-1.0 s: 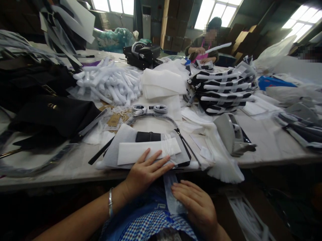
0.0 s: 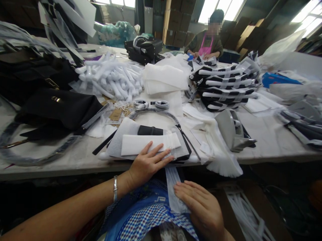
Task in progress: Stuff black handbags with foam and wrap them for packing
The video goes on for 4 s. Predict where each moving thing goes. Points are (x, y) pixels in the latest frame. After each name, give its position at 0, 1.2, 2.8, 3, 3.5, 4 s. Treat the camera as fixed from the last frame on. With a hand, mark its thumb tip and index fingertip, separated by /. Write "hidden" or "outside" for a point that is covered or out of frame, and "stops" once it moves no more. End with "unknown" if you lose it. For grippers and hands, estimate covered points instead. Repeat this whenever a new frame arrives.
clear plastic wrapping strip: (175, 189) (171, 147) (171, 144) stops
left hand: (163, 163)/(173, 158) (163, 159)/(168, 158) (158, 159)/(171, 153) stops
right hand: (192, 200)/(176, 194) (170, 141)/(172, 143) unknown

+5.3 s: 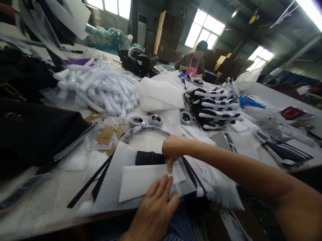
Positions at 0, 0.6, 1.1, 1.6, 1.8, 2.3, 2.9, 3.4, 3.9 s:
black handbag wrapped in white foam: (146, 177) (147, 175) (147, 176) (147, 175) (147, 176) (152, 178) (151, 175) (152, 166) (154, 156)
clear plastic wrapping strip: (175, 174) (173, 173) (173, 176) (173, 175) (174, 176) (173, 179) (173, 177) (174, 156) (175, 142)
left hand: (175, 204)/(175, 195) (172, 205)/(175, 193) (173, 208)/(176, 192) (160, 209)/(175, 193) (162, 208)/(176, 193) (136, 207)/(153, 193) (124, 206)/(139, 185) (126, 200)/(137, 175) (129, 180)/(138, 163)
right hand: (168, 171)/(171, 158) (163, 150)/(166, 149) (170, 175)/(163, 156) (165, 160)/(164, 156) (169, 151)/(165, 149) (178, 192)/(171, 177) (171, 225)/(163, 225) (158, 223)/(154, 218) (190, 187)/(184, 177)

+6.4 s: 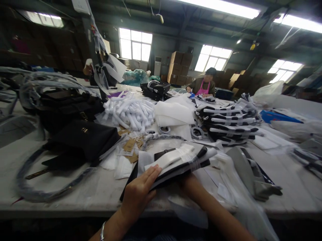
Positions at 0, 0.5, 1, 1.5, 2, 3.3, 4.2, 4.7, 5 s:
black handbag wrapped in white foam: (170, 164) (170, 173) (169, 174) (172, 176) (173, 173) stops
clear plastic wrapping strip: (191, 159) (195, 172) (195, 176) (195, 176) (196, 175) (196, 175) (196, 175) (197, 175) (195, 173)
clear plastic wrapping strip: hidden (165, 212) (165, 210) (166, 211) (168, 216) (169, 219) (170, 233) (171, 232) (171, 208)
left hand: (148, 184)/(159, 168) (156, 186)/(166, 178) (156, 189)/(166, 183) (157, 189)/(167, 183) (158, 189)/(162, 182) (160, 196)/(163, 179) (157, 194)/(166, 185) stops

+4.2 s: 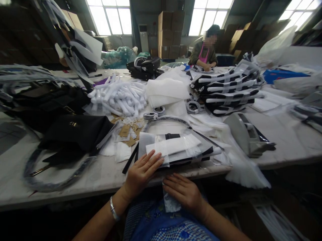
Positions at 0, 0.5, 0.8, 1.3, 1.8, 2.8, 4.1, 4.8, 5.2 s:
clear plastic wrapping strip: (192, 147) (192, 146) (190, 145) (187, 142) (189, 143) (188, 140) (191, 146) stops
clear plastic wrapping strip: (171, 195) (170, 195) (167, 178) (168, 165) (168, 184) (166, 153) (163, 151) stops
right hand: (172, 193)/(164, 188) (173, 193)/(164, 190) (171, 175)/(162, 172) (173, 163)/(163, 161) (174, 187)/(165, 183) (162, 148)/(166, 146) unknown

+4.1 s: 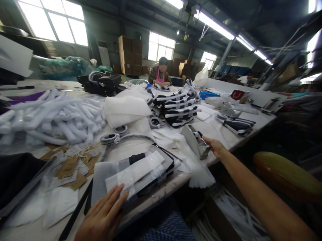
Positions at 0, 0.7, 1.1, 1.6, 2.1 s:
clear plastic wrapping strip: (155, 165) (157, 165) (156, 166) (152, 165) (148, 170)

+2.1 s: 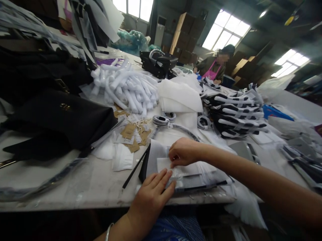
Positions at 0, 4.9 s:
black handbag wrapped in white foam: (179, 171) (184, 163)
clear plastic wrapping strip: (205, 174) (206, 163)
clear plastic wrapping strip: (176, 172) (177, 165)
right hand: (173, 165)/(175, 165) (215, 125)/(206, 122)

